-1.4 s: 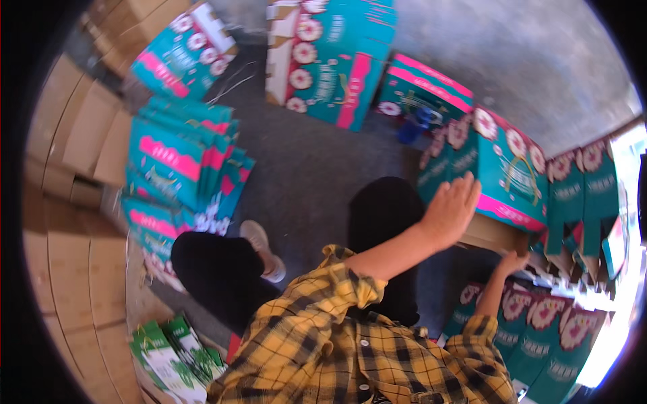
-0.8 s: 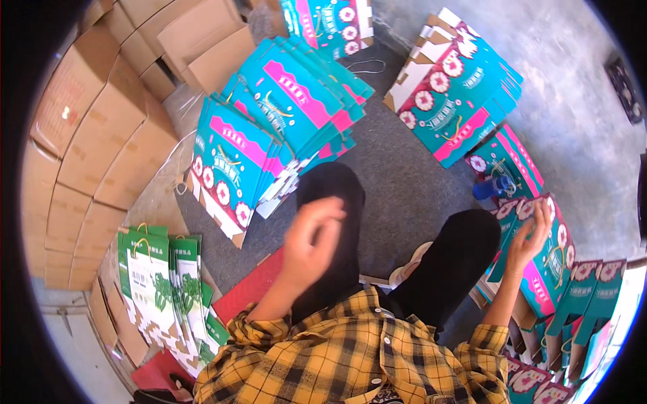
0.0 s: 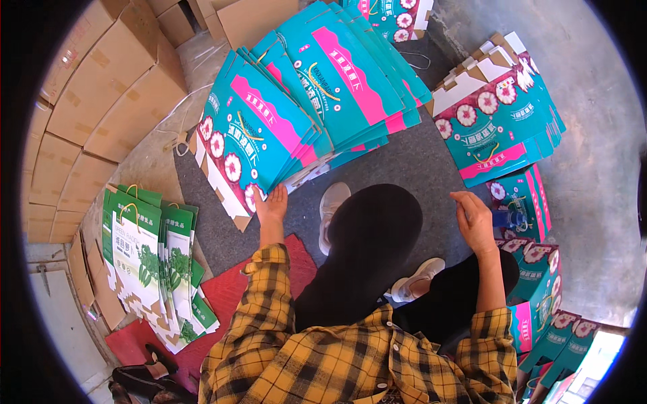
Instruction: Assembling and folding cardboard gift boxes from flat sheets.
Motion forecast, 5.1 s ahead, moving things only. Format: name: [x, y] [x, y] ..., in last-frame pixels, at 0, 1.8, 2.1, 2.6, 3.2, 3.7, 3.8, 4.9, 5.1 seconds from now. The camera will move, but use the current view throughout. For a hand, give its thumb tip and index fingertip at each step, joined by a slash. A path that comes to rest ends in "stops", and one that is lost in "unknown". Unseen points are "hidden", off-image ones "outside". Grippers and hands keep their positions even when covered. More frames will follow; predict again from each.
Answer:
bunch of flat teal box sheets: [253, 136] [268, 125] [321, 99] [338, 87] [338, 82] [334, 97] [332, 95] [335, 130] [332, 128]
left hand: [251, 183]/[274, 183] [259, 186]/[263, 184] [300, 166]/[306, 165] [331, 140]/[337, 143] [341, 148]/[351, 152] [271, 150]/[264, 158] [267, 149]/[263, 156] [281, 174]/[272, 171] [273, 184]/[264, 178]
right hand: [462, 202]/[456, 194] [322, 123]/[325, 119] [397, 128]/[394, 123] [406, 125]/[400, 128] [384, 118]/[384, 116] [396, 121]/[395, 122] [392, 120]/[390, 125] [394, 186]/[381, 195] [388, 182]/[381, 190]

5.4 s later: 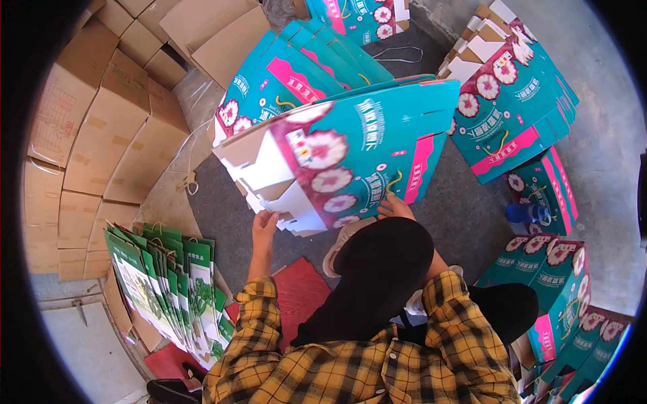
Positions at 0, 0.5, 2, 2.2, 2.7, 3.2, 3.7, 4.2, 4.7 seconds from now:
bunch of flat teal box sheets: [339, 157] [355, 145] [334, 144] [338, 147] [334, 140] stops
teal and pink gift box: hidden hidden [480, 230] [476, 227] [500, 224] [524, 236] [466, 234] [439, 253] [436, 255]
left hand: [277, 213]/[272, 208] [295, 139]/[264, 107] [264, 173]/[246, 166] [267, 179]/[249, 161] [393, 207]/[390, 155] [445, 221]/[444, 209] [481, 205]/[478, 197] [460, 234]/[456, 226] [426, 257]/[429, 228]
right hand: [389, 190]/[387, 193] [438, 166]/[439, 155] [519, 239]/[530, 237] [515, 235]/[528, 234] [548, 248]/[558, 240] [591, 238]/[596, 230] [467, 261]/[501, 224] [438, 262]/[462, 229] [451, 252]/[451, 235]

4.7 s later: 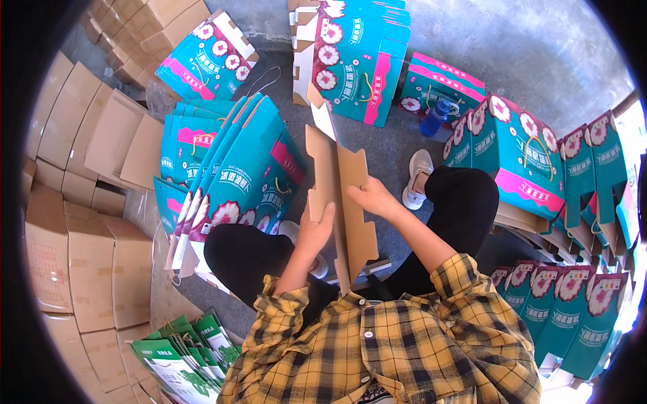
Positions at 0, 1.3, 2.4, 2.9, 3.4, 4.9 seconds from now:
teal and pink gift box: [342, 197] [384, 178] [380, 181] [377, 177] [370, 179] [364, 181]
left hand: [331, 202]/[320, 182] [364, 245]/[366, 206] [346, 246]/[348, 232] [387, 241]/[384, 220] [364, 236]/[367, 220] [308, 208]/[294, 194]
right hand: [351, 186]/[347, 175] [412, 106]/[411, 103] [407, 133]/[404, 132] [395, 135]/[402, 133] [406, 143]/[410, 144] [400, 135]/[404, 132]

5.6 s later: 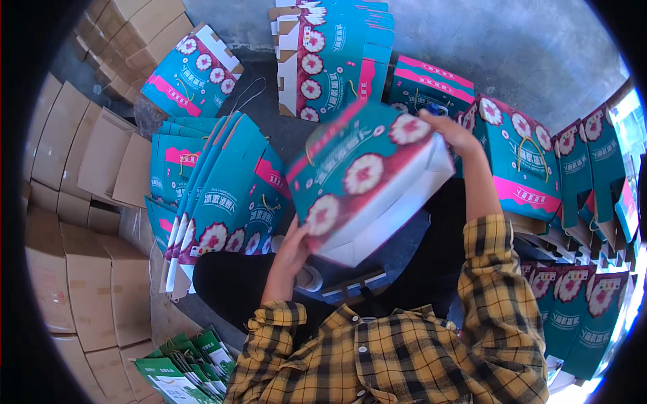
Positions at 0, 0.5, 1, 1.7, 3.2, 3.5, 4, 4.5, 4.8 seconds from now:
teal and pink gift box: [369, 182] [359, 157] [354, 158] [349, 181] [350, 206] stops
left hand: [305, 221]/[309, 208] [308, 213]/[293, 193] [323, 244]/[290, 218] [323, 258]/[313, 239] [332, 239]/[317, 231] [319, 251]/[313, 246] [308, 247]/[306, 247] [317, 241]/[311, 234] [335, 248]/[313, 225]
right hand: [423, 109]/[413, 125] [441, 110]/[427, 117] [433, 101]/[419, 108] [408, 128]/[400, 133] [358, 139]/[377, 136] [364, 147]/[378, 144] [374, 163]/[387, 137] [379, 177]/[387, 155] [382, 158]/[388, 151]

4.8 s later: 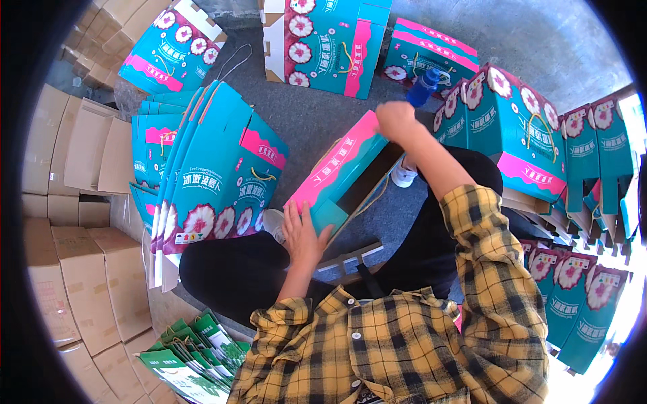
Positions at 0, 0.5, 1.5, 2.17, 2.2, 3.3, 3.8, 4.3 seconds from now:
teal and pink gift box: [518, 129] [518, 129] [518, 129] [518, 129] [518, 129] [518, 129] [497, 143] [509, 161]
teal and pink gift box: [349, 180] [356, 175] [550, 123] [550, 132] [553, 133] [552, 121] [552, 144] [565, 164]
stack of assembled teal gift boxes: [455, 119] [455, 119] [455, 119] [455, 119] [455, 119] [455, 119] [485, 130] [497, 153]
left hand: [330, 223]/[306, 199] [331, 219]/[314, 213] [508, 152]/[498, 106] [511, 155]/[502, 122] [512, 155]/[503, 122] [428, 211]/[433, 188] [437, 215]/[442, 197] [440, 213]/[446, 199]
right hand: [381, 125]/[388, 117] [390, 144]/[408, 141] [567, 189]/[581, 180] [565, 196]/[573, 194] [567, 202]/[575, 198] [418, 133]/[420, 129] [443, 151]/[446, 147] [459, 164]/[459, 160]

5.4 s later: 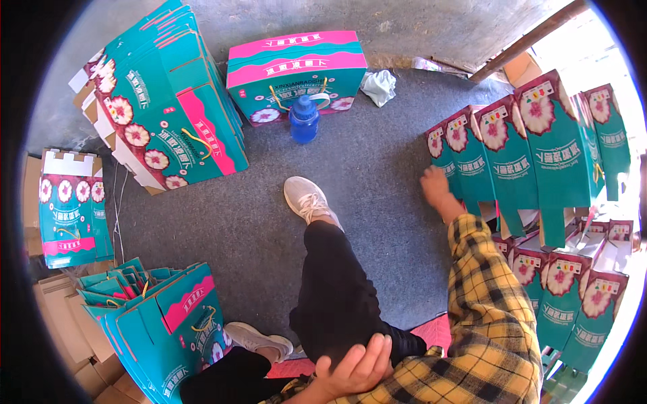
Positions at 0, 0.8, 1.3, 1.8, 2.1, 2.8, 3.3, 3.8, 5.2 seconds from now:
teal and pink gift box: [508, 157] [524, 203] stops
bunch of flat teal box sheets: [167, 328] [167, 328] [165, 357] [139, 349] [134, 361] hidden hidden hidden hidden
teal and pink gift box: [558, 151] [582, 176] stops
flat teal gift box sheet: hidden [175, 356] [175, 356] [167, 358] [168, 362] [111, 375] [70, 252] [132, 256] [202, 302]
stack of assembled teal gift boxes: [490, 162] [500, 194] stops
left hand: [385, 359]/[386, 340] outside outside [159, 383]/[136, 384] [162, 385]/[141, 387] outside unknown
right hand: [426, 182]/[426, 181] [396, 322]/[377, 309] [257, 366]/[241, 361] [278, 332]/[268, 323] [282, 333]/[273, 322] [293, 323]/[278, 307] [342, 181]/[317, 138] [385, 195]/[377, 174] [269, 395]/[254, 369]

